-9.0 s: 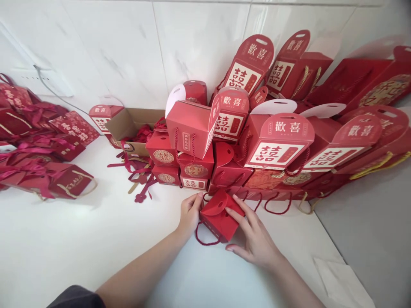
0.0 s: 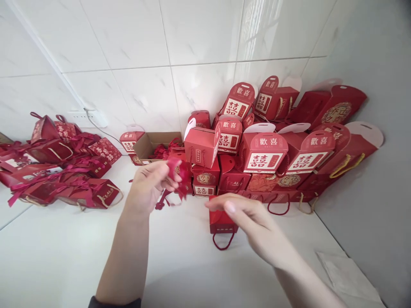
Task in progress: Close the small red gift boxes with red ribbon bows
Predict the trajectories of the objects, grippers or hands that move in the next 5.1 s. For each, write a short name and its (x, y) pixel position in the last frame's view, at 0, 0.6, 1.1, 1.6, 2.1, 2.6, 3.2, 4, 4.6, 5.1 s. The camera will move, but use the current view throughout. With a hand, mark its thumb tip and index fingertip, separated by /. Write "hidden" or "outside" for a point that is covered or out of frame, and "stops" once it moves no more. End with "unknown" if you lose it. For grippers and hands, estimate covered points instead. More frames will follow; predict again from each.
small red gift box with cord handles: (222, 218) (222, 218) (222, 218) (226, 211) (225, 211) (227, 214) (227, 220) (229, 226) (230, 226) (231, 218)
red satin ribbon: (177, 174) (249, 199) (292, 235) (259, 244) (260, 244) (253, 226) (258, 232) (253, 244) (254, 243) (227, 211)
left hand: (170, 168)/(176, 169) (227, 233)/(225, 239) (222, 259)/(224, 250) (225, 207)/(227, 199) (225, 200)/(229, 203) (212, 189)/(215, 192) (219, 202)/(223, 201) (219, 205)/(226, 201) (220, 202)/(224, 211) (177, 196)/(173, 203)
right hand: (224, 206)/(206, 206) (274, 162)/(263, 164) (382, 179)/(355, 188) (239, 199)/(247, 210) (233, 201)/(240, 213) (230, 199)/(224, 197) (227, 196)/(227, 213) (221, 203)/(224, 219) (224, 205)/(225, 219) (258, 204)/(254, 207)

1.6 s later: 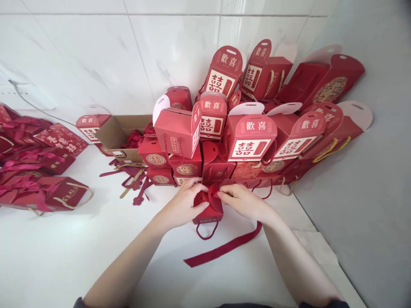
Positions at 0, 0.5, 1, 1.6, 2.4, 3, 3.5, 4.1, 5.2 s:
small red gift box with cord handles: (208, 206) (207, 206) (208, 212) (208, 217) (210, 223) (212, 223) (213, 214) (212, 216) (203, 222)
red satin ribbon: (241, 240) (241, 238) (235, 225) (240, 230) (234, 241) (235, 241) (209, 205) (225, 221) (212, 207)
left hand: (206, 202)/(209, 192) (207, 194)/(211, 197) (189, 187)/(193, 190) (199, 198)/(204, 196) (199, 203)/(208, 196) (200, 200)/(204, 209) (151, 195)/(148, 203) (209, 213)/(199, 206) unknown
right hand: (221, 193)/(229, 204) (215, 195)/(223, 207) (211, 196)/(204, 192) (208, 193)/(208, 210) (201, 199)/(205, 215) (205, 201)/(206, 216) (241, 197)/(237, 200) (232, 212)/(233, 225) (271, 184)/(275, 184)

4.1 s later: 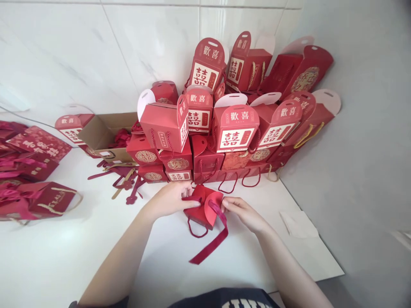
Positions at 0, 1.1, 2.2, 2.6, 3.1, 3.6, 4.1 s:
small red gift box with cord handles: (204, 206) (194, 211) (194, 211) (196, 213) (201, 211) stops
red satin ribbon: (217, 210) (203, 198) (191, 179) (203, 179) (203, 178) (203, 179) (199, 173)
right hand: (223, 201)/(224, 214) (255, 171)/(259, 171) (207, 150)/(204, 165) (217, 146)/(218, 158) (216, 149)/(219, 163) (216, 148)/(218, 163) (206, 162)/(201, 159)

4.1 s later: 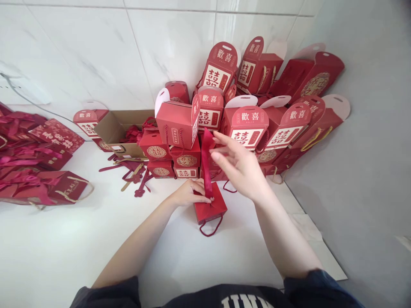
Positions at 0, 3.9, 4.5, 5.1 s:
red satin ribbon: (207, 169) (203, 203) (207, 199) (211, 204)
right hand: (218, 156)/(213, 153) (225, 185)/(226, 198) (212, 191)/(214, 194) (223, 222)/(222, 223)

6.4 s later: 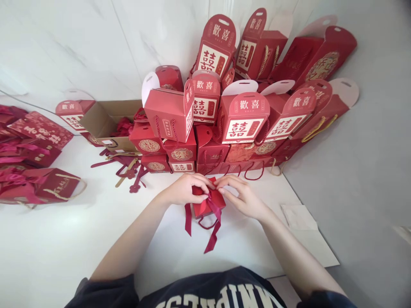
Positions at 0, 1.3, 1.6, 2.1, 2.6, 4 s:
red satin ribbon: (211, 201) (207, 201) (205, 200) (205, 199) (207, 195) (205, 192)
left hand: (207, 198)/(210, 198) (202, 193)/(206, 192) (203, 193)/(206, 192) (203, 193)/(206, 191) (202, 193)/(206, 192) (196, 190)/(196, 185)
right hand: (224, 191)/(220, 191) (211, 190)/(207, 190) (213, 191)/(208, 189) (213, 189)/(210, 186) (224, 182)/(223, 186) (221, 190)/(225, 201)

